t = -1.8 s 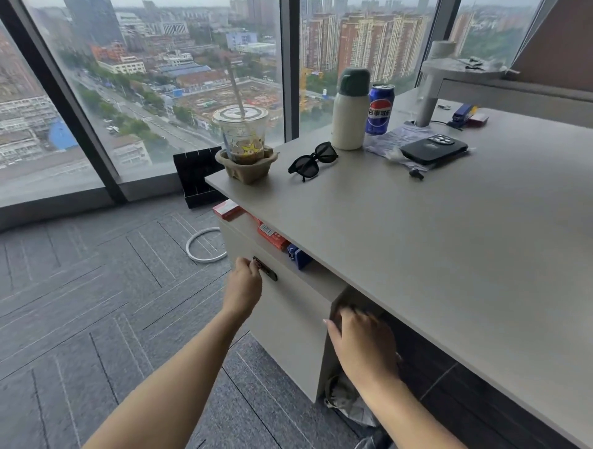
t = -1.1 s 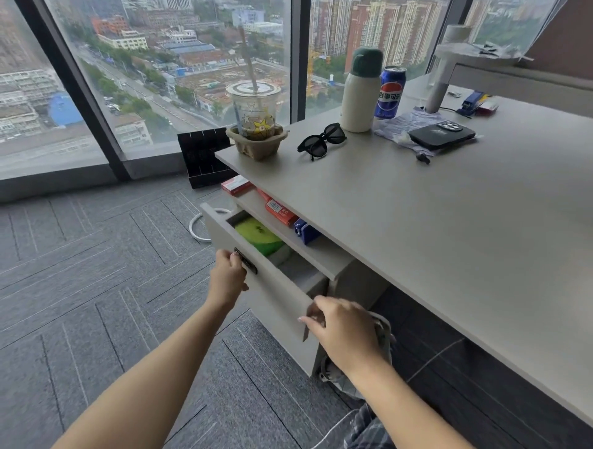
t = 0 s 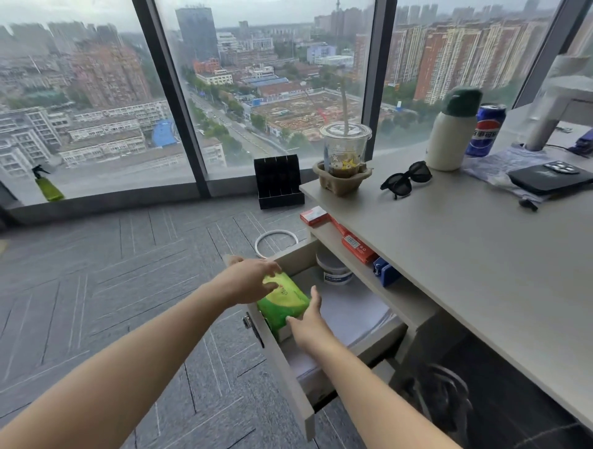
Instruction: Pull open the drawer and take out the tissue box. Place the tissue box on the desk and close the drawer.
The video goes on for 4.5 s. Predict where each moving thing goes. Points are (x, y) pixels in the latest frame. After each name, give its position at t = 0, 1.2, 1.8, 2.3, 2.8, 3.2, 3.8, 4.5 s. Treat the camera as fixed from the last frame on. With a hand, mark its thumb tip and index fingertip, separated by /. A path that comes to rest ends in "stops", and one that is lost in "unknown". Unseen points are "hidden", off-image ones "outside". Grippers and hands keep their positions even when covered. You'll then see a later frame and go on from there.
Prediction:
grey cabinet drawer: (320, 333) (320, 333) (320, 333) (320, 333) (320, 333) (315, 330) (346, 297) (358, 295)
green tissue pack: (283, 301) (293, 257) (452, 263) (436, 255) (466, 265) stops
left hand: (278, 282)/(284, 267) (263, 270)/(295, 217) (442, 280)/(457, 218) (355, 267)/(361, 228) (260, 349)/(246, 309) (274, 343)/(262, 310) (356, 325)/(343, 284) (336, 281)/(333, 254)
right hand: (289, 317)/(315, 284) (296, 288)/(316, 237) (489, 301)/(527, 237) (428, 291)/(453, 243) (284, 409)/(294, 369) (306, 409)/(318, 387) (394, 361)/(410, 369) (362, 345)/(377, 354)

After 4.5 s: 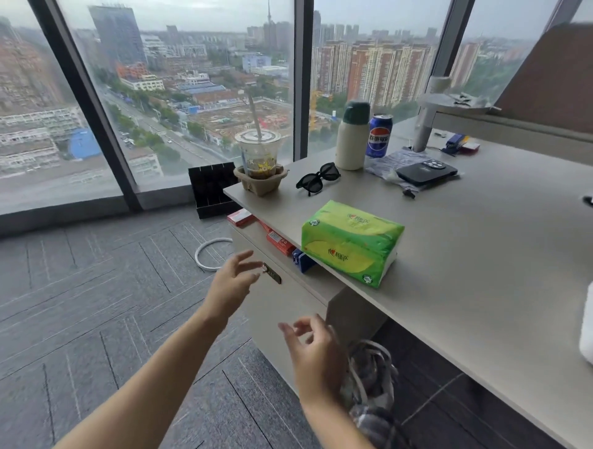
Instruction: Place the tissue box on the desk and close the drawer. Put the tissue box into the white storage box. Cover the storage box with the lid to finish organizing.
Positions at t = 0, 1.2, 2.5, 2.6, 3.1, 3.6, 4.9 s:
green tissue pack: (351, 242) (502, 179) outside outside outside stops
left hand: (257, 272)/(254, 249) (459, 200)/(498, 125) outside outside unknown
right hand: (278, 323)/(293, 329) (511, 225)/(556, 132) outside outside outside outside outside

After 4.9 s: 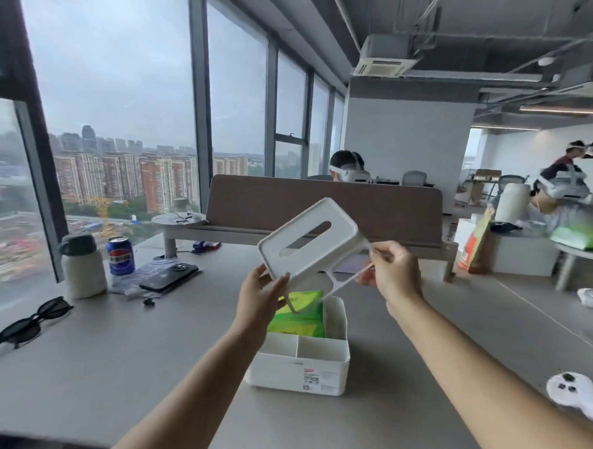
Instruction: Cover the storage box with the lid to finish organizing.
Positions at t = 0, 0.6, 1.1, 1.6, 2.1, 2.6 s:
white slotted storage box lid: (315, 252) (300, 303) (300, 317) stops
left hand: (288, 275)/(284, 266) (276, 311)/(264, 287) (268, 322)/(260, 303) (290, 311)/(278, 283) (286, 314)/(285, 284) (287, 329)/(286, 310)
right hand: (376, 249)/(368, 249) (347, 320)/(344, 328) (348, 331)/(356, 340) (320, 316)/(330, 282) (320, 319)/(321, 292) (312, 336)/(311, 307)

